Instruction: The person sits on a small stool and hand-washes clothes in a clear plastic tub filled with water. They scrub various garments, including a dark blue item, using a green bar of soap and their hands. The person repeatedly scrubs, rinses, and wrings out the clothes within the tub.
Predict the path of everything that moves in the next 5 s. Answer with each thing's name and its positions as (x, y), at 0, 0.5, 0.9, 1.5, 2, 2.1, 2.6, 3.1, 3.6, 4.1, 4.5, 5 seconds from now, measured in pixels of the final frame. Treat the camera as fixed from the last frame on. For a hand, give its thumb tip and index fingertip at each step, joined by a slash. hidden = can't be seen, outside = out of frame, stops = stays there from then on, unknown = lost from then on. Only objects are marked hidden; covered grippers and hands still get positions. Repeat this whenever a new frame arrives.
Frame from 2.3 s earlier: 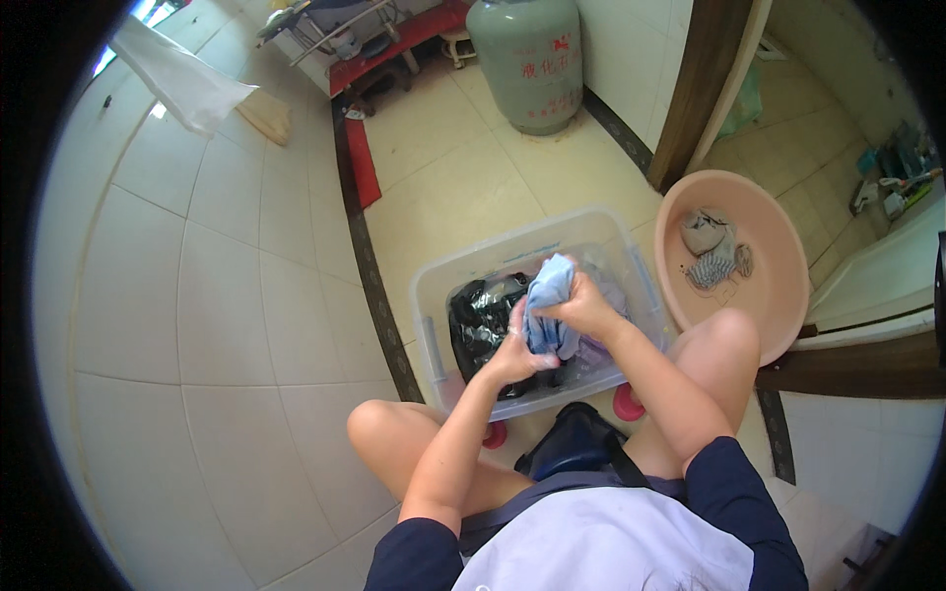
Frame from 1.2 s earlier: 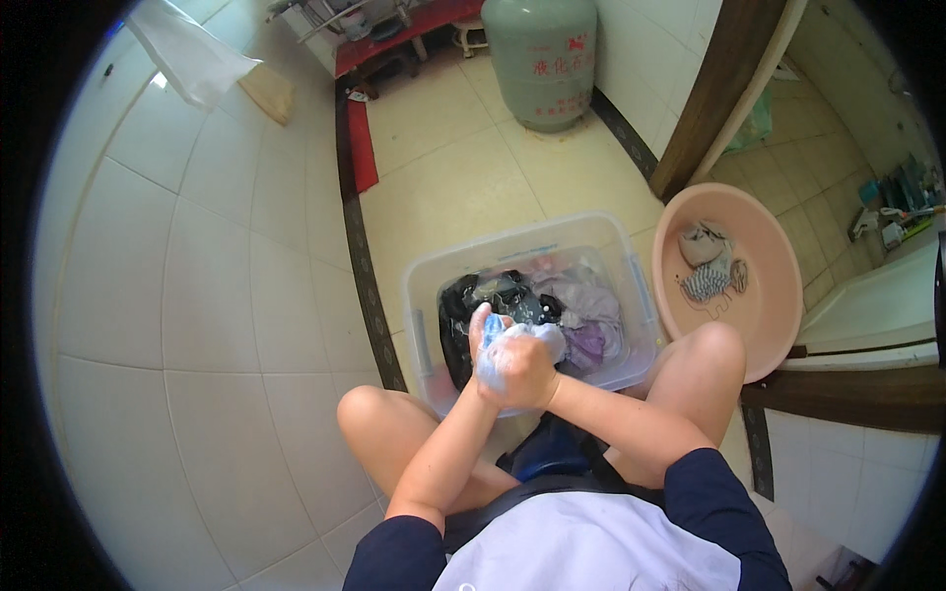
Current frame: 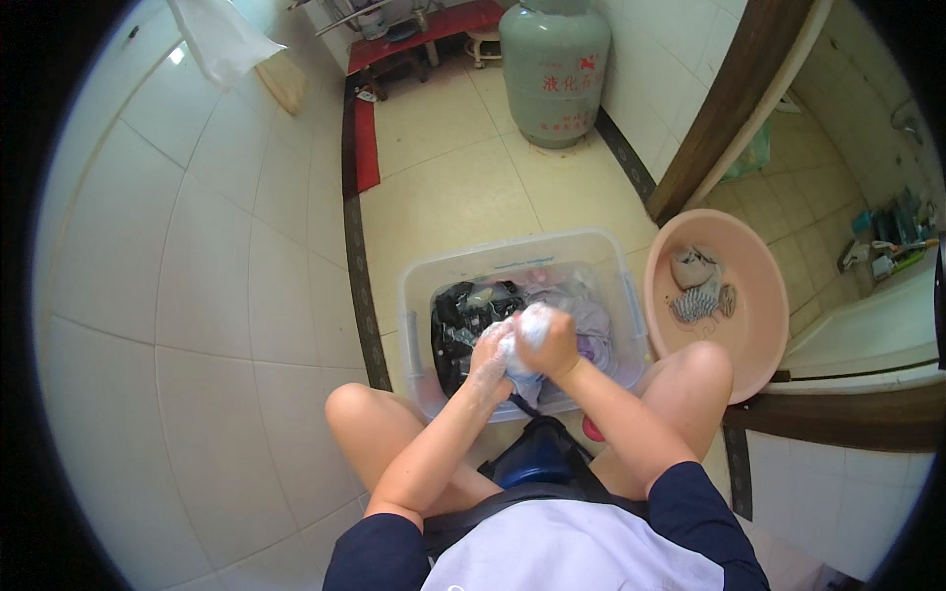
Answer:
light blue patterned garment: (525, 343) (511, 353) (535, 327) (554, 306) (510, 329) (505, 336) (525, 342) (533, 311) (515, 356) (528, 351) (541, 349) (505, 318)
left hand: (508, 320)/(519, 321) (498, 308)/(511, 309) (522, 330)/(511, 300) (552, 337)/(525, 311) (498, 301)/(518, 297) (489, 308)/(505, 314) (503, 312)/(514, 313) (472, 290)/(520, 300) (502, 303)/(514, 323) (509, 309)/(519, 315) (546, 365)/(539, 353) (412, 302)/(478, 295)
right hand: (512, 334)/(517, 333) (506, 332)/(508, 307) (528, 318)/(524, 297) (571, 265)/(571, 251) (478, 382)/(484, 368) (475, 374)/(490, 362) (530, 321)/(532, 312) (557, 285)/(549, 259) (481, 383)/(484, 373) (523, 319)/(529, 318) (527, 308)/(529, 308) (557, 302)/(545, 280)

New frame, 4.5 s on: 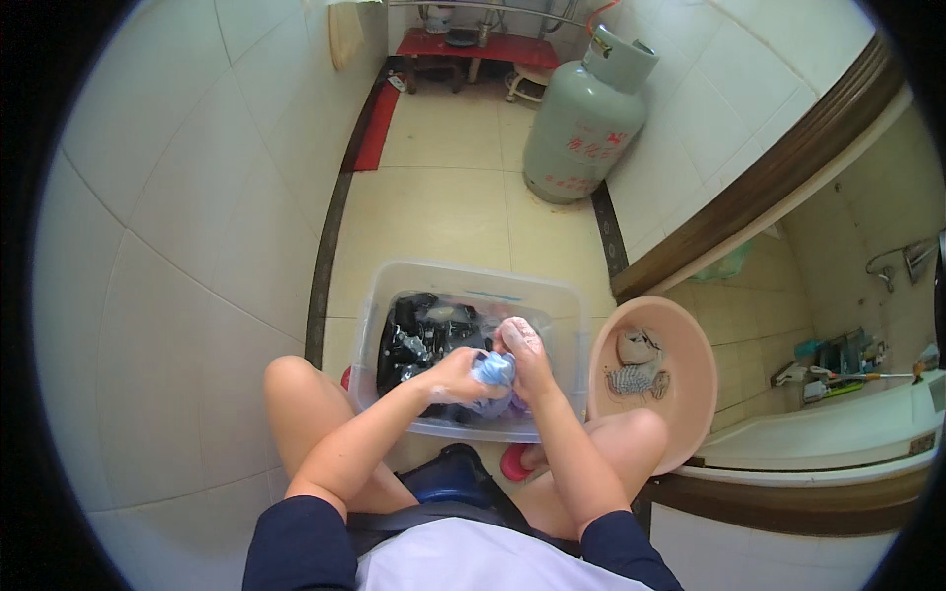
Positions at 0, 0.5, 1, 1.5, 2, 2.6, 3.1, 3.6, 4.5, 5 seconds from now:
light blue patterned garment: (497, 377) (475, 338) (479, 379) (469, 354) (520, 344) (485, 374) (484, 367) (450, 341) (479, 353) (473, 379)
left hand: (499, 392)/(492, 380) (398, 293)/(458, 308) (474, 350)/(488, 346) (464, 333)/(457, 325) (485, 387)/(486, 362) (474, 346)/(479, 348) (471, 330)/(489, 333) (459, 337)/(457, 307) (441, 315)/(463, 326) (464, 333)/(471, 356)
right hand: (496, 336)/(497, 337) (525, 339)/(519, 316) (470, 357)/(479, 358) (488, 344)/(495, 327) (565, 318)/(550, 285) (470, 354)/(479, 360) (516, 309)/(514, 310) (460, 376)/(467, 361) (482, 352)/(496, 318) (438, 374)/(445, 370)

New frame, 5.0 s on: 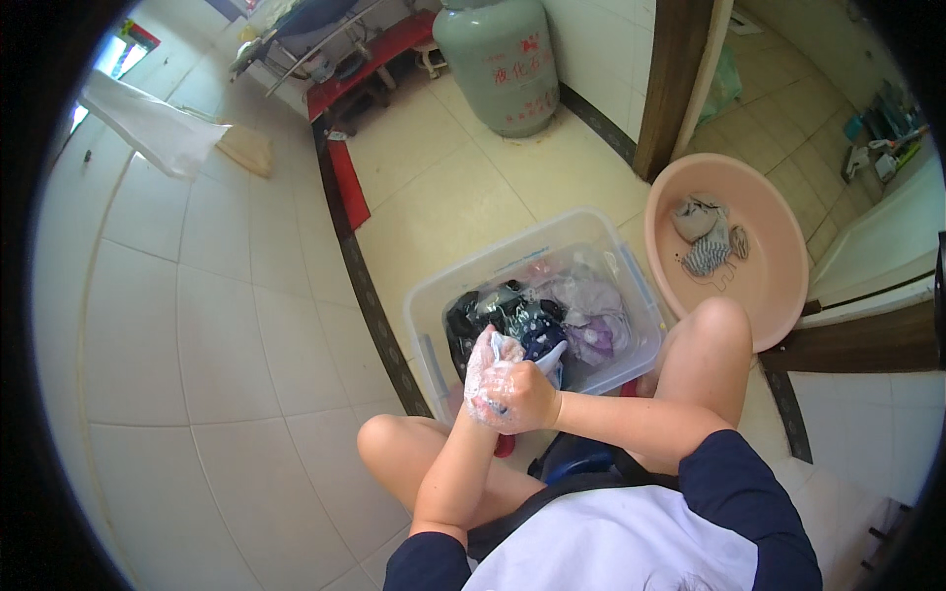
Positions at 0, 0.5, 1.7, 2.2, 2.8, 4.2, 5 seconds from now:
light blue patterned garment: (520, 362) (523, 351) (517, 347) (522, 347) (495, 348) (531, 327) (527, 357)
left hand: (489, 325)/(504, 344) (522, 350)/(522, 340) (489, 320)/(508, 314) (521, 341)/(504, 328) (445, 340)/(453, 325) (525, 354)/(514, 337) (500, 326)/(522, 316)
right hand: (485, 377)/(492, 368) (494, 319)/(501, 285) (497, 333)/(515, 336) (511, 320)/(526, 317) (542, 338)/(540, 320) (526, 311)/(519, 300) (503, 337)/(511, 333)

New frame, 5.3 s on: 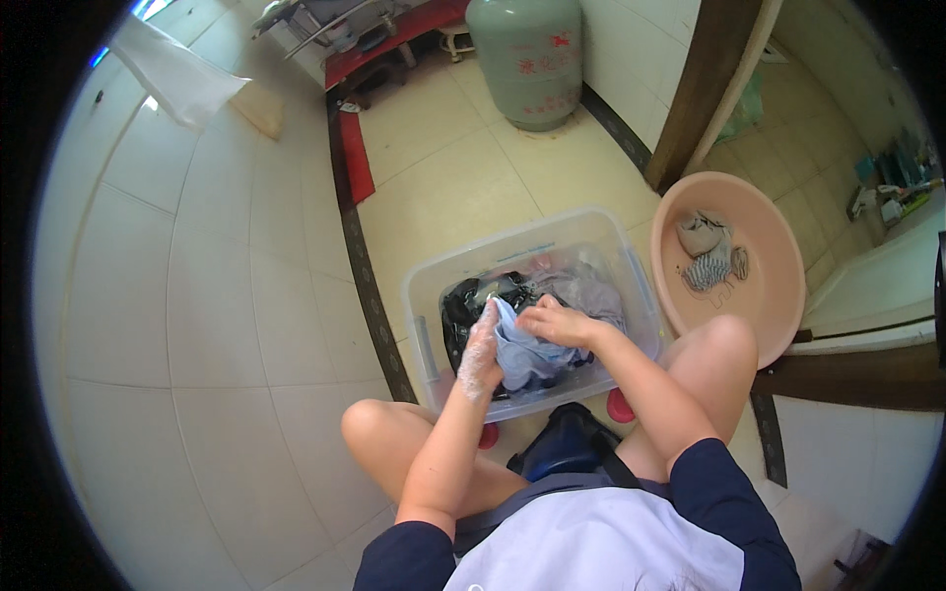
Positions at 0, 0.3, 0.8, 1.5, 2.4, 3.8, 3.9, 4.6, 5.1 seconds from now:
light blue patterned garment: (522, 349) (529, 321) (536, 287) (545, 310) (541, 335) (514, 309) (513, 320) (499, 299) (521, 352)
left hand: (491, 301)/(515, 305) (530, 328)/(520, 312) (502, 300)/(509, 280) (511, 293)/(537, 290) (536, 319)/(529, 317) (446, 308)/(463, 290) (476, 307)/(493, 295) (461, 276)/(493, 264) (498, 329)/(532, 315)
right hand: (521, 333)/(524, 318) (536, 310)/(533, 283) (568, 257)/(547, 235) (552, 281)/(540, 278) (537, 306)/(547, 292) (553, 286)/(542, 260) (516, 303)/(519, 282) (503, 263)/(501, 271) (711, 220)/(701, 221)

